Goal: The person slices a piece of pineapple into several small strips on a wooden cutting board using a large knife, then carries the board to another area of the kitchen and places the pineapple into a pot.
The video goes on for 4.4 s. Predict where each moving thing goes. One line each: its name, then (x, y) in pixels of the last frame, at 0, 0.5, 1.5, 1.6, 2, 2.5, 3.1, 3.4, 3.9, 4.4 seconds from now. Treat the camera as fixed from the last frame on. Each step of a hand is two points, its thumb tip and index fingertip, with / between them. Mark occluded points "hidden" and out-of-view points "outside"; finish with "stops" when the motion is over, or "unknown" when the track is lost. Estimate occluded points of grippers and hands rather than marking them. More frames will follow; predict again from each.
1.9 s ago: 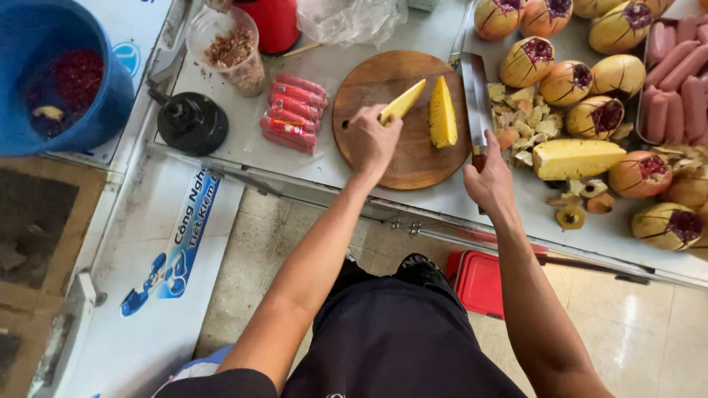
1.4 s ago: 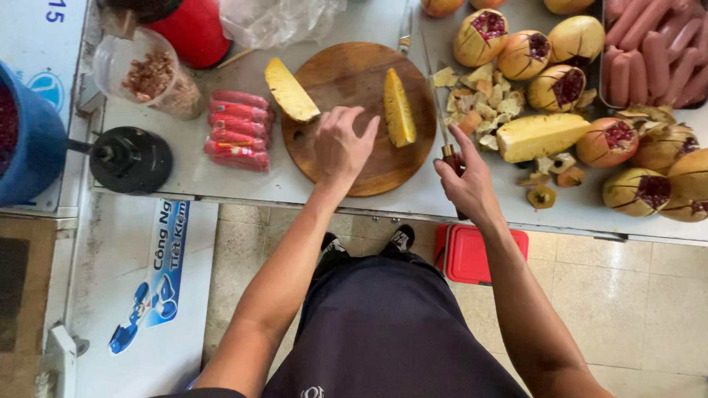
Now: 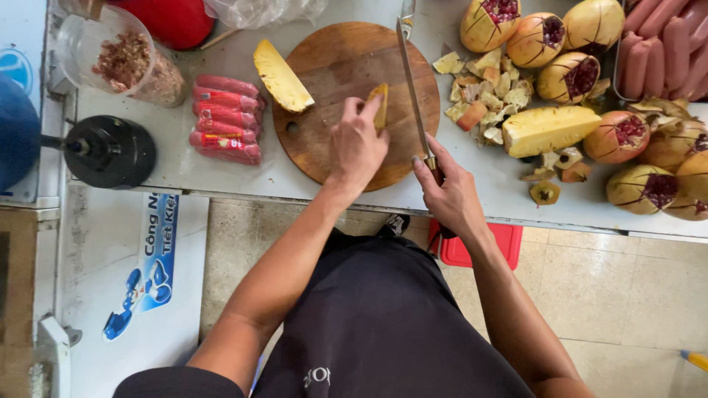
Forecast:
large kitchen knife: (420, 124) (388, 126) (393, 134) (391, 129) (390, 132) (394, 137) (393, 131) (392, 131) (393, 134) (396, 148)
left hand: (383, 132)/(378, 95) (366, 121)/(365, 105) (370, 118)/(369, 95) (370, 117)/(370, 93) (372, 117)/(370, 89) (371, 114)/(368, 87) (368, 114)/(367, 89) (373, 114)/(369, 100) (366, 113)/(367, 90) (369, 111)/(369, 91)
right hand: (414, 164)/(425, 136) (401, 169)/(404, 149) (403, 169)/(401, 150) (405, 168)/(400, 148) (408, 178)/(404, 158) (409, 173)/(406, 155) (409, 173)/(404, 156) (410, 177)/(406, 158) (407, 171)/(402, 153) (408, 179)/(405, 161)

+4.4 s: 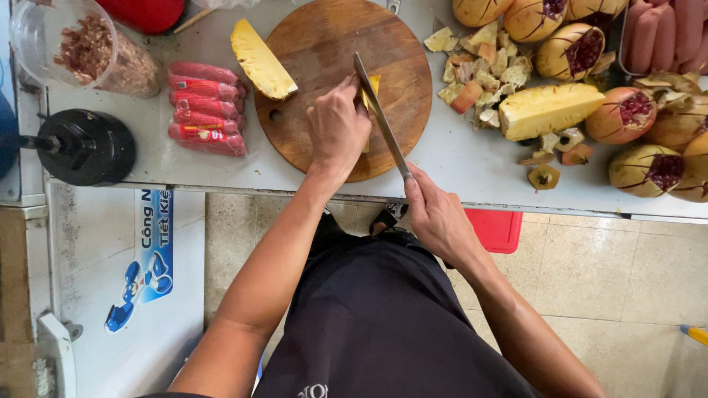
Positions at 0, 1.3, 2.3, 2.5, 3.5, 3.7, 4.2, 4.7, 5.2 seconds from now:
large kitchen knife: (391, 138) (389, 124) (384, 117) (388, 133) (386, 121) (381, 120) (388, 123) (388, 136) (379, 117)
left hand: (361, 96)/(360, 73) (363, 97)/(362, 80) (360, 97)/(363, 85) (363, 92)/(362, 75) (358, 100)/(357, 89) (358, 96)/(358, 84) (353, 96)/(352, 75) (354, 96)/(356, 75) (356, 98)/(357, 83)
right hand: (404, 171)/(401, 151) (408, 166)/(403, 148) (404, 163)/(398, 141) (408, 174)/(403, 152) (409, 167)/(401, 145) (405, 170)/(398, 148) (408, 160)/(401, 142) (405, 170)/(399, 149) (402, 160)/(395, 136)

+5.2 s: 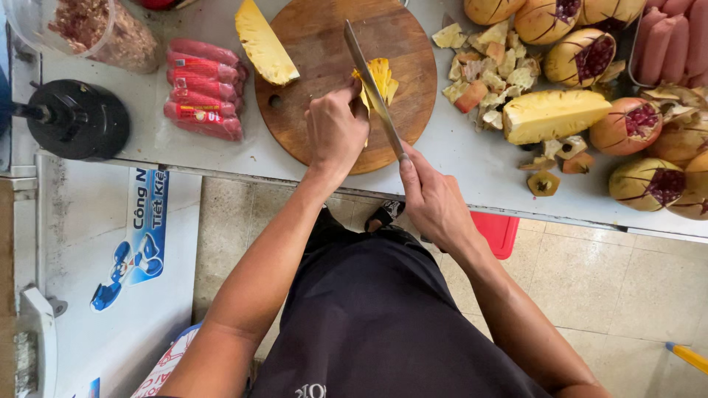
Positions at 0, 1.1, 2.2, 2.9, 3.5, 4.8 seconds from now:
large kitchen knife: (385, 117) (382, 116) (380, 113) (383, 124) (385, 136) (396, 137)
right hand: (406, 162)/(400, 138) (403, 161)/(397, 138) (395, 152)/(390, 134) (405, 171)/(399, 147) (400, 169)/(395, 151) (414, 180)/(408, 162)

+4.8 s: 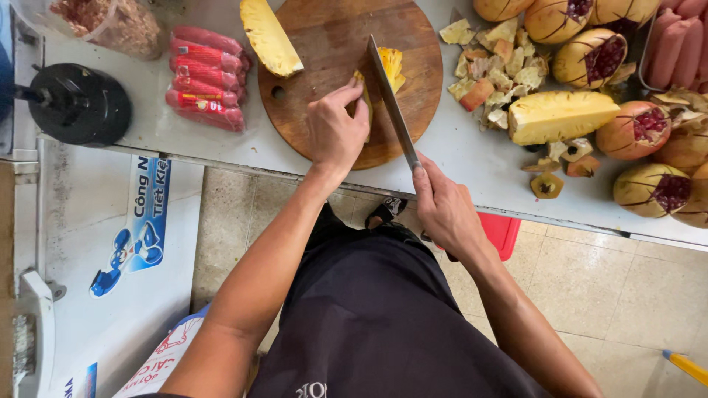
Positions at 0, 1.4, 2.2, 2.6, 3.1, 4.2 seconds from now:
large kitchen knife: (402, 130) (390, 121) (380, 112) (408, 123) (390, 105) (392, 105)
smaller deep yellow pineapple wedge: (363, 96) (362, 93) (359, 95) (365, 91) (367, 80) (367, 79)
left hand: (361, 94)/(359, 77) (363, 94)/(362, 83) (361, 97)/(361, 79) (364, 91)/(364, 72) (366, 80)/(369, 58) (366, 79)/(367, 58)
right hand: (418, 174)/(413, 157) (408, 166)/(402, 144) (397, 150)/(391, 133) (423, 161)/(418, 144) (409, 154)/(406, 133) (413, 155)/(407, 131)

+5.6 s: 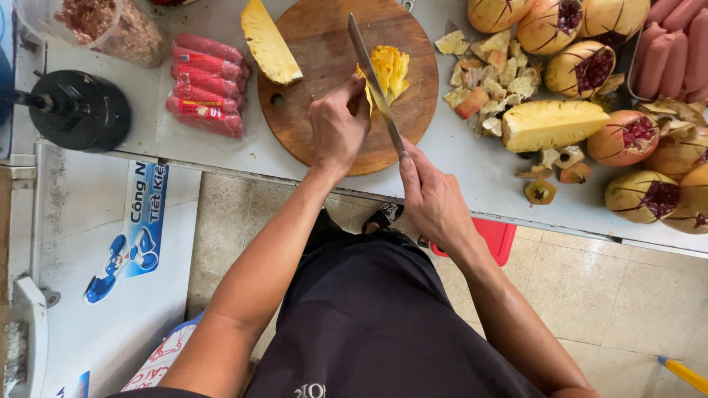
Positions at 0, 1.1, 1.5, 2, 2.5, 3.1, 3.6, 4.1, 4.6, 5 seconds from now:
large kitchen knife: (387, 115) (398, 138) (388, 127) (391, 136) (385, 133) (382, 122) (388, 142) (392, 126) (384, 121) (379, 113)
right hand: (406, 163)/(400, 140) (416, 178)/(410, 158) (405, 172)/(399, 147) (411, 182)/(404, 161) (401, 172)/(396, 151) (401, 171)/(395, 146) (400, 172)/(394, 151) (410, 175)/(405, 155) (404, 170)/(398, 147) (399, 159)/(393, 140)

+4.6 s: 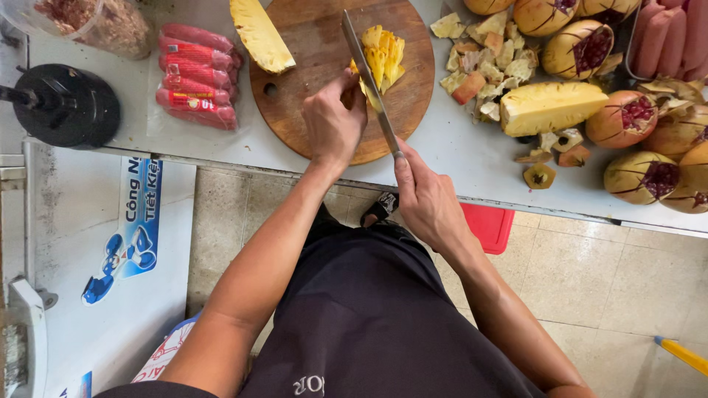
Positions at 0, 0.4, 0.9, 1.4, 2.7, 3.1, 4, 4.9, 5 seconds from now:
large kitchen knife: (382, 113) (377, 104) (390, 131) (379, 115) (377, 113) (377, 109) (381, 112) (377, 108) (385, 120)
left hand: (358, 80)/(361, 77) (359, 87)/(358, 80) (359, 88)/(358, 78) (357, 85)/(357, 74) (359, 84)/(358, 75) (361, 88)/(357, 87) stops

